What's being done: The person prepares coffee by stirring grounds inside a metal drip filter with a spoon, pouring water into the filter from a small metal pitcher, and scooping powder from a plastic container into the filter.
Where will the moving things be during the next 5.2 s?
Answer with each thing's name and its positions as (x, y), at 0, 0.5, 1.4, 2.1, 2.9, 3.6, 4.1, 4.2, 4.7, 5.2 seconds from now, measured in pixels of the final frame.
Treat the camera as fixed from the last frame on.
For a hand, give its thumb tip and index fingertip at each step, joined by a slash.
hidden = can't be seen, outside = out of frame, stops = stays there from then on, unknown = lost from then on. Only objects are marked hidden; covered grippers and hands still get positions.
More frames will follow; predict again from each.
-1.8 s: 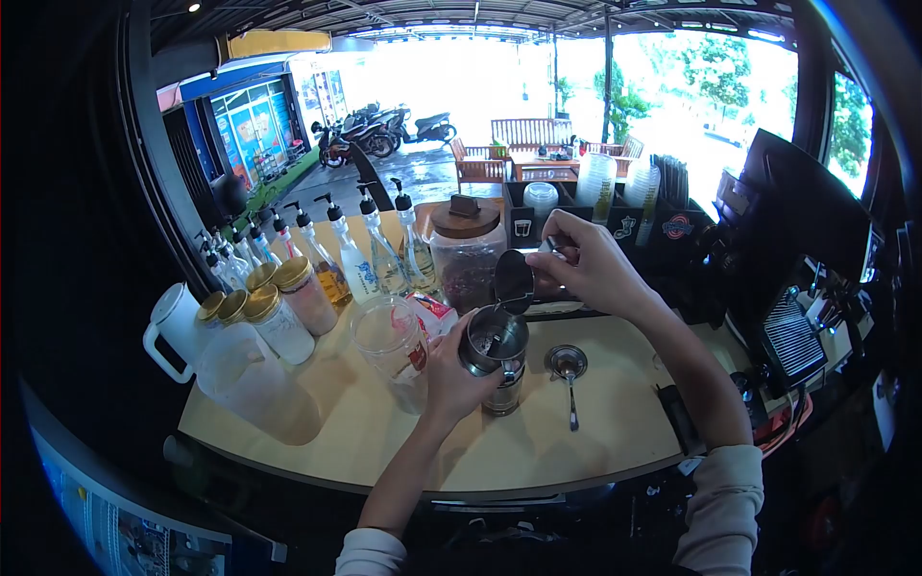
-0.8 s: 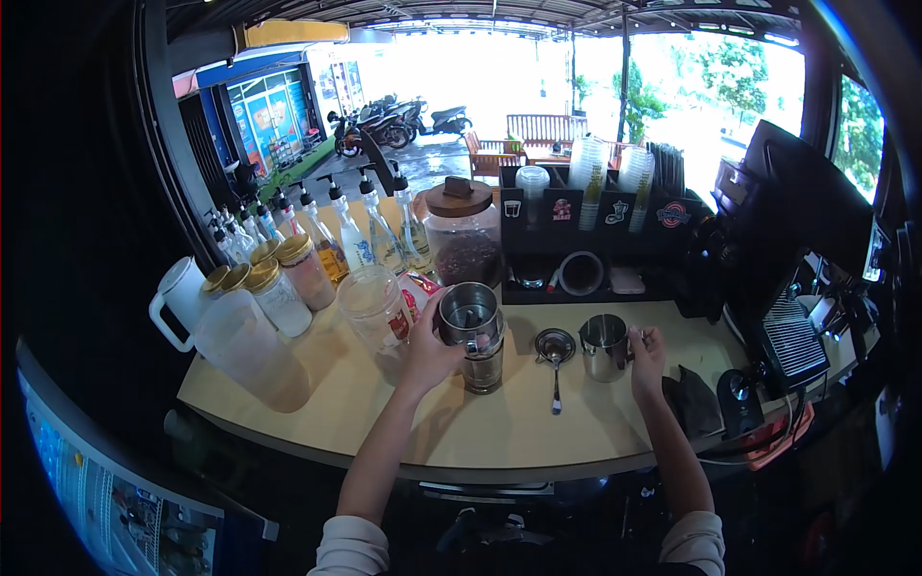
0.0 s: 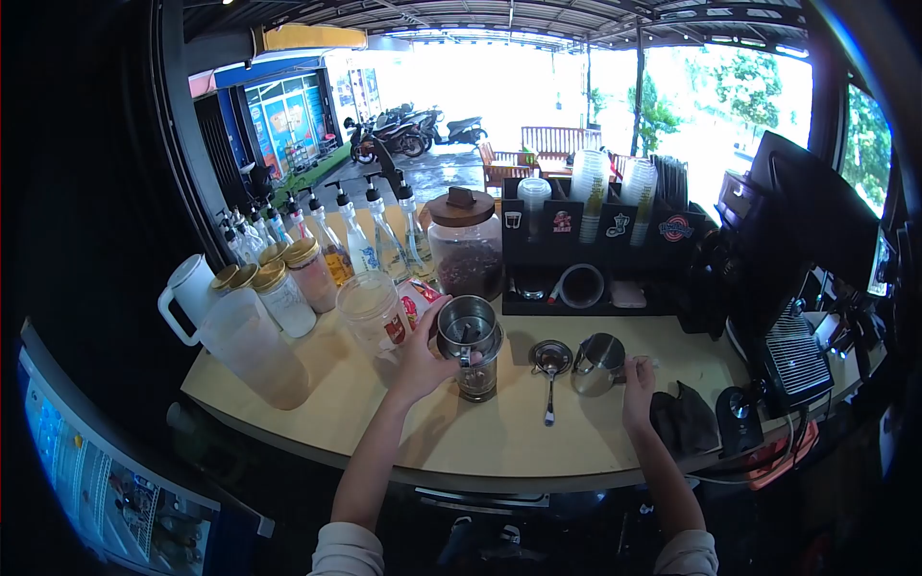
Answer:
clear plastic container with red label: (377, 325) (377, 325) (376, 342) (375, 347) (387, 351) stops
left hand: (478, 358)/(448, 298) (407, 364)/(379, 325) (390, 375)/(360, 322) (383, 382)/(361, 324) stops
right hand: (630, 357)/(627, 366) (632, 339)/(644, 323) (370, 346)/(377, 346) (392, 356)/(372, 337) (387, 370)/(377, 358) (381, 354)/(375, 347) stops

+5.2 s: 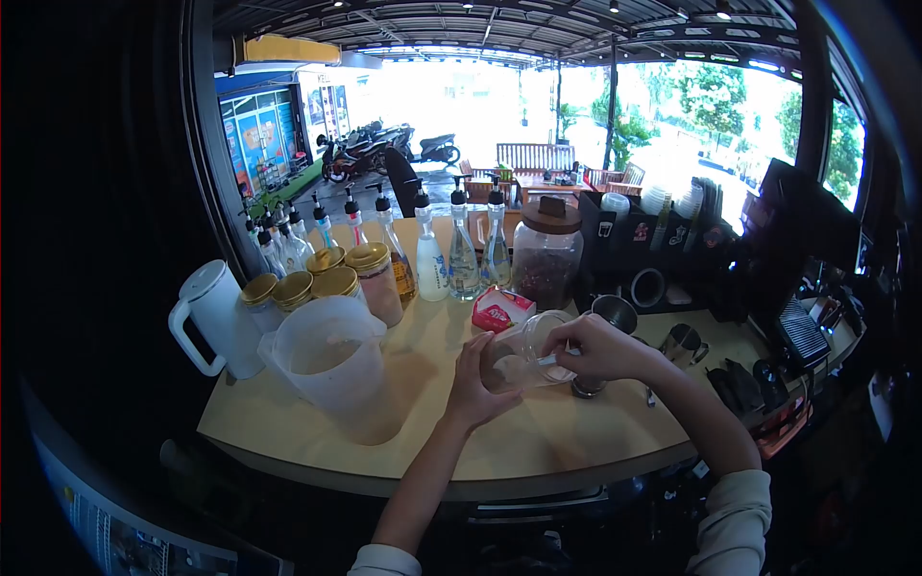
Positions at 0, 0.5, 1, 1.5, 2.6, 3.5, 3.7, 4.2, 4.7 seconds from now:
clear plastic container with red label: (527, 354) (525, 348) (504, 333) (486, 340) stops
white plastic scoop: (527, 364) (528, 351) (561, 308) (653, 300) (634, 301) (652, 307) (648, 314) (641, 319) (640, 321)
left hand: (520, 391)/(493, 333) (512, 386)/(486, 331) (511, 378)/(468, 334) (515, 380)/(483, 343) (508, 380)/(472, 341) (511, 377)/(482, 342) stops
right hand: (564, 358)/(551, 356) (561, 352)/(554, 343) (595, 319)/(589, 310) (676, 315)/(673, 302) (658, 321)/(654, 305) (676, 329)/(674, 311) (671, 338)/(668, 317) (666, 343)/(663, 325) (667, 345)/(662, 328)

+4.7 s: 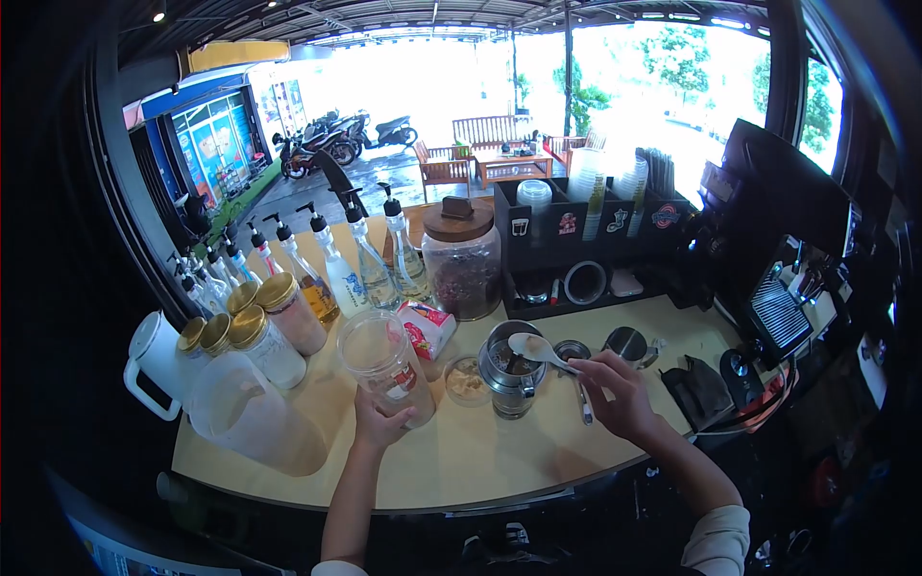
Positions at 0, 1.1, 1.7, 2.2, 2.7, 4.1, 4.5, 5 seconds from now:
small metal pitcher: (622, 347) (622, 347) (622, 347) (619, 356) (626, 350) (557, 309) stops
white plastic scoop: (545, 353) (372, 342) hidden hidden hidden hidden hidden hidden
left hand: (417, 408)/(388, 369) (410, 408)/(371, 371) (434, 425)/(409, 399) (520, 385)/(498, 317) (521, 391)/(497, 330) (523, 390)/(499, 343) stops
right hand: (582, 378)/(572, 361) (390, 342)/(371, 340) (594, 331)/(591, 315) (648, 350)/(647, 347) (653, 331)/(653, 341) (557, 281)/(578, 274) (550, 282)/(566, 269) (548, 285)/(572, 275)

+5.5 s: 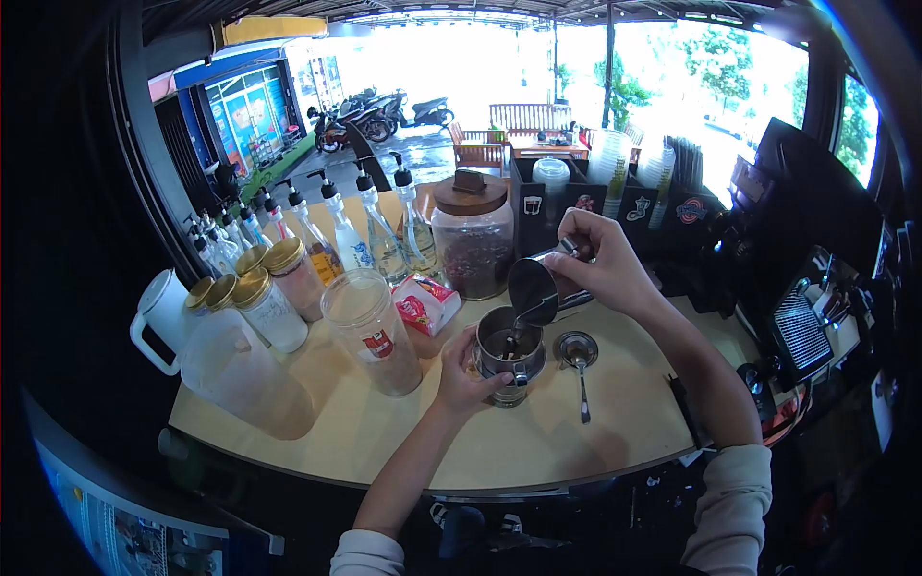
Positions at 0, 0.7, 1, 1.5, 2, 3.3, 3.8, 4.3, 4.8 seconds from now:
small metal pitcher: (546, 288) (545, 289) (546, 282) (542, 279) (543, 276) (630, 346) (637, 337) stops
metal spoon: (582, 389) (582, 389) (582, 389) (582, 389) (582, 389) (582, 389) (584, 389) (602, 364) (543, 325)
right hand: (548, 262)/(572, 251) (542, 261)/(572, 251) (547, 256)/(574, 247) (542, 250)/(567, 243) (539, 251)/(563, 241) (658, 336)/(662, 346) (594, 406)/(588, 400) (602, 371)/(601, 367) (558, 337)/(553, 327)

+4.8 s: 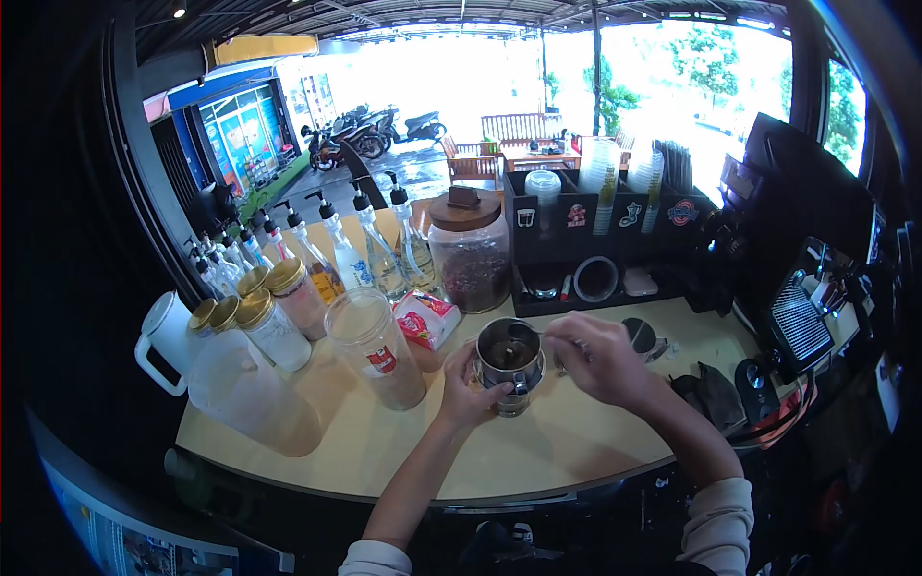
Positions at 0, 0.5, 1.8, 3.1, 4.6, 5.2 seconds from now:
metal drip filter: (509, 356) (508, 355) (502, 355) (510, 336) (503, 346) (502, 347)
metal spoon: (540, 334) (515, 348) (530, 341) (535, 335) (540, 346) (535, 346)
left hand: (514, 387)/(496, 339) (514, 387)/(494, 333) (531, 376)/(472, 321) (517, 374)/(497, 302) (502, 381)/(489, 312) (506, 385)/(489, 314)
right hand: (555, 345)/(550, 336) (531, 351)/(523, 342) (534, 341)/(526, 340) (542, 343)/(535, 335) (548, 350)/(536, 350) (543, 352)/(535, 349)

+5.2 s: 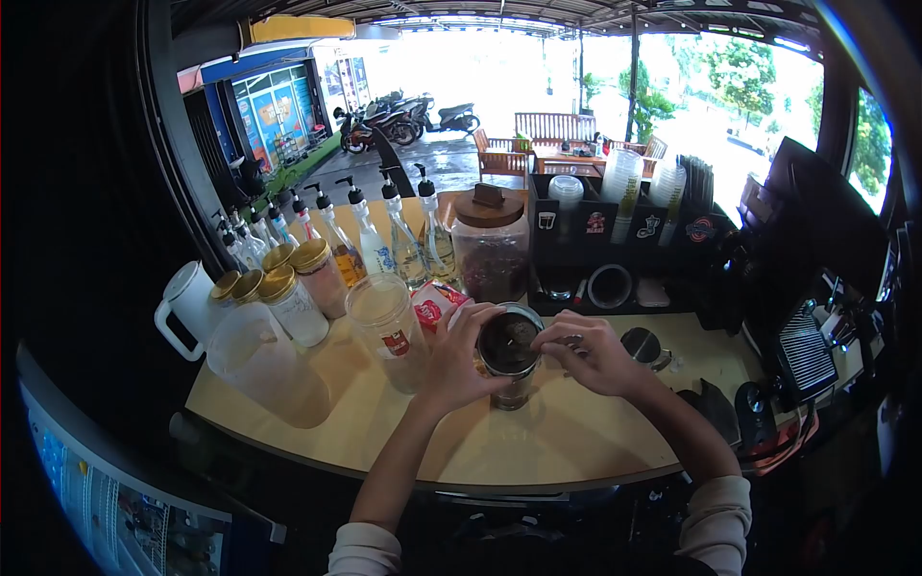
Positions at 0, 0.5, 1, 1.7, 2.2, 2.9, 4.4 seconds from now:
metal spoon: (540, 344) (538, 340) (546, 334) (541, 338) (543, 333) (548, 323) (541, 325)
left hand: (510, 378)/(501, 310) (522, 370)/(490, 311) (520, 368)/(505, 302) (513, 371)/(504, 304) (529, 362)/(499, 304) (511, 367)/(506, 301) (527, 363)/(492, 306)
right hand: (547, 350)/(540, 347) (546, 345)/(539, 339) (554, 336)/(546, 330) (545, 343)/(541, 340) (547, 333)/(540, 327) (544, 327)/(537, 328) (540, 327)/(534, 328)

